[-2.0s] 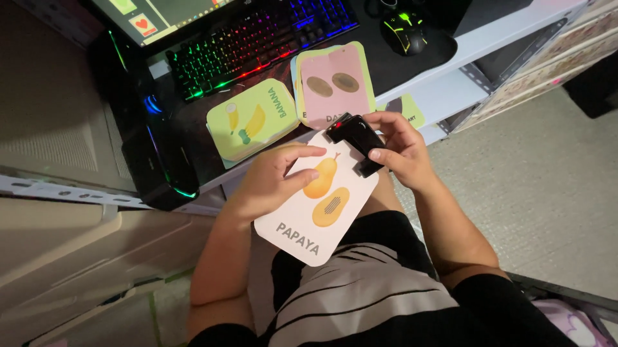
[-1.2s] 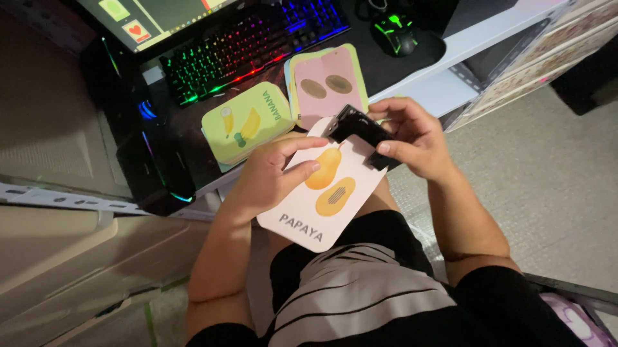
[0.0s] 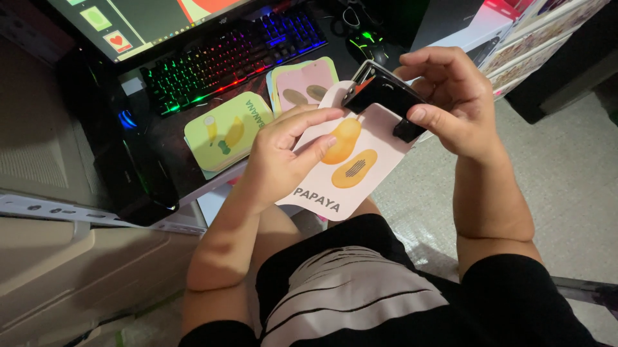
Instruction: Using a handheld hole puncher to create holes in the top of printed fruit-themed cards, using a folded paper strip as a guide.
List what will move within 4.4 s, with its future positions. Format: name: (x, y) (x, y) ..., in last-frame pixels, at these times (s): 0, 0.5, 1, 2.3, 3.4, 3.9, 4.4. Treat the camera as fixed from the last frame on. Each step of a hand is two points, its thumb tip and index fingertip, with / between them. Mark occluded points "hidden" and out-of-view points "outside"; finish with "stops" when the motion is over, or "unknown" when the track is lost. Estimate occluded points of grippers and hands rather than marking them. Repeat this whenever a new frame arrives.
black hole puncher: (386, 96) (386, 96) (387, 96) (385, 96) (364, 121) (357, 62) (352, 64)
pink papaya card: (350, 154) (348, 154) (350, 154) (350, 154) (323, 177) (309, 96) (309, 96)
left hand: (332, 136)/(339, 113) (333, 136)/(340, 115) (334, 138)/(338, 115) (336, 137)/(340, 113) (309, 165)/(313, 145) (269, 102)/(257, 79) (219, 131)/(191, 116)
right hand: (412, 114)/(410, 62) (415, 110)/(415, 58) (412, 113)/(414, 57) (410, 110)/(411, 60) (377, 115)/(378, 107) (355, 84)/(369, 70) (364, 87)/(369, 69)

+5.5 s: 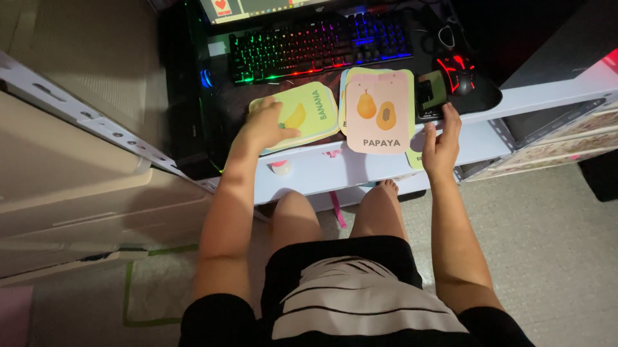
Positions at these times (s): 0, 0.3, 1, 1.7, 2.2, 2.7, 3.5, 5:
green banana card: (295, 115) (297, 114) (296, 114) (296, 112) (289, 107) (286, 109) (275, 125) (371, 211)
left hand: (300, 134)/(279, 106) (313, 144)/(305, 114) (302, 139)/(301, 123) (303, 140)/(304, 116) (286, 122)/(264, 89) (264, 118)/(253, 90) (245, 106)/(246, 111) (364, 192)/(362, 173)
right hand: (432, 123)/(444, 105) (431, 122)/(446, 104) (431, 123)/(446, 105) (427, 122)/(443, 101) (425, 119)/(444, 97) (419, 119)/(435, 96) (419, 118)/(436, 95) (371, 214)/(373, 181)

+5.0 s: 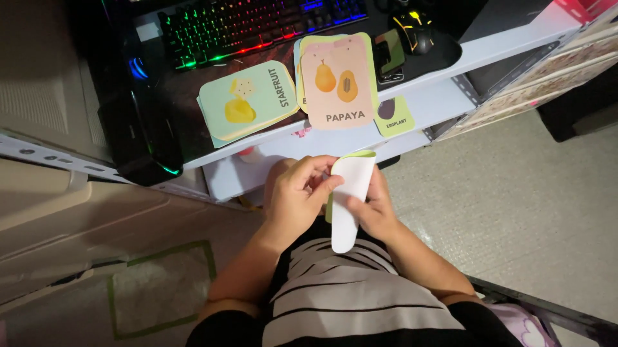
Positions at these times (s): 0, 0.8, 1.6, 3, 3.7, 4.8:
black hole puncher: (388, 55) (388, 55) (388, 55) (393, 124) (387, 147) (402, 152)
green banana card: (350, 198) (350, 199) (343, 200) (331, 182) (318, 190) (325, 189)
left hand: (340, 179)/(335, 159) (339, 179)/(336, 160) (337, 179)/(336, 153) (323, 186)/(340, 157) (320, 185)/(338, 147) (328, 185)/(347, 143)
right hand: (350, 201)/(348, 165) (357, 186)/(351, 168) (375, 160)/(370, 159) (379, 146)/(411, 116) (387, 164)/(404, 126) (403, 172)/(428, 133)

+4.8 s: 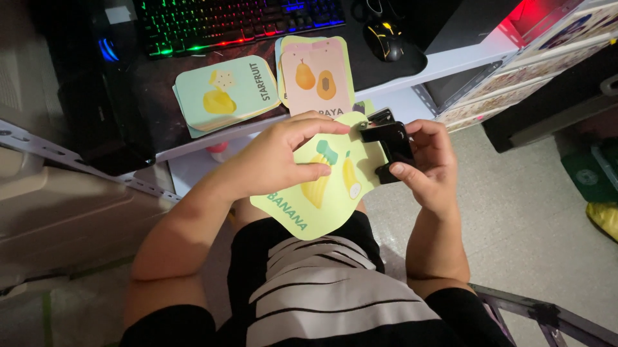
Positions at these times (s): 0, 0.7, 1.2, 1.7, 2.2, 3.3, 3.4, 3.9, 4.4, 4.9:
black hole puncher: (389, 144) (417, 135) (414, 133) (411, 132) (406, 141) (426, 132) (427, 133) (426, 133) (425, 135) (422, 136)
green banana card: (321, 175) (345, 163) (343, 163) (339, 169) (356, 180) (393, 173) (391, 176) (385, 180) (391, 181) (392, 179)
left hand: (324, 172)/(343, 131) (345, 159)/(371, 117) (348, 161)/(374, 119) (349, 162)/(376, 114) (382, 145)/(382, 89) (406, 138)/(420, 91) (406, 138)/(420, 93) (404, 143)/(420, 93) (405, 143)/(414, 97) (400, 147)/(410, 99)
right hand: (389, 164)/(411, 128) (419, 156)/(442, 114) (421, 158)/(441, 118) (420, 154)/(408, 136) (418, 155)/(401, 145) (456, 134)/(465, 121) (455, 136)/(465, 121) (455, 137)/(463, 119) (452, 143)/(457, 115) (447, 142)/(454, 119)

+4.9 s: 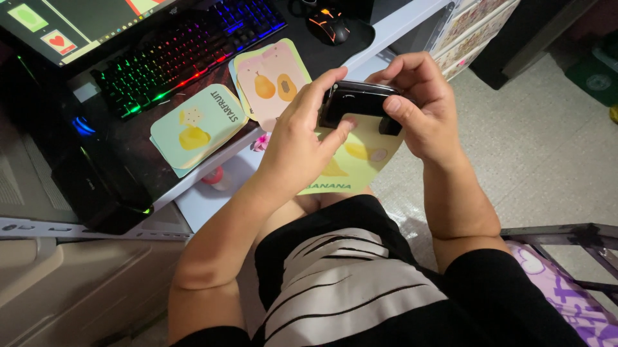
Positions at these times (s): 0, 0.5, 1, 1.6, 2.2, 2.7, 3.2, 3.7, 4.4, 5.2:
black hole puncher: (362, 104) (361, 104) (358, 102) (357, 101) (362, 95) (361, 96) (363, 95) (363, 96) (349, 103) (341, 95)
green banana card: (352, 154) (348, 160) (341, 159) (344, 153) (331, 146) (333, 147) (335, 151) (337, 151) (335, 158) (339, 143)
left hand: (351, 121)/(341, 73) (350, 120)/(341, 72) (340, 116)/(334, 70) (339, 118)/(328, 68) (309, 99)/(309, 100) (306, 101)/(307, 104) (307, 101)/(307, 104) (309, 105)/(311, 98) (330, 112)/(312, 75) (321, 109)/(297, 72)
right hand: (387, 101)/(391, 76) (388, 106)/(387, 81) (358, 118)/(371, 79) (361, 113)/(364, 78) (363, 110)/(366, 77) (360, 107)/(363, 79) (357, 104)/(367, 76) (365, 106)/(367, 74) (363, 138)/(357, 78) (381, 103)/(386, 102)

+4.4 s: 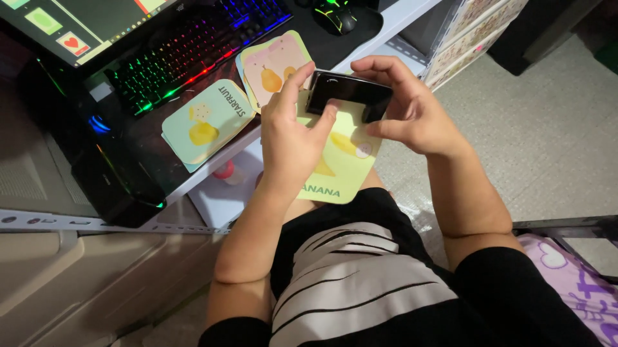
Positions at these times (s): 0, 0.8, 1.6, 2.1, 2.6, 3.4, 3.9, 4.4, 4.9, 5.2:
black hole puncher: (350, 94) (341, 87) (338, 85) (336, 102) (332, 78) (315, 31) stops
green banana card: (338, 151) (341, 135) (338, 138) (339, 145) (324, 141) (278, 75) stops
pale teal starfruit card: (208, 120) (208, 120) (208, 120) (208, 120) (208, 120) (208, 120) (204, 119) (195, 108) (164, 113) (303, 166)
left hand: (332, 104)/(312, 67) (322, 101)/(296, 64) (323, 97)/(295, 62) (333, 110)/(303, 80) (316, 141)/(298, 112) (214, 112)/(186, 101) (185, 126)/(161, 112) (152, 119)/(149, 121) (106, 150)/(107, 139) (252, 141)/(268, 136)
right hand: (366, 130)/(358, 68) (383, 94)/(389, 92) (383, 82)/(384, 76) (351, 91)/(348, 82) (345, 71)/(346, 65) (326, 57)/(339, 34) (325, 57)/(338, 36) (321, 53)/(333, 31) (345, 50)/(354, 29) (334, 119)/(286, 131)

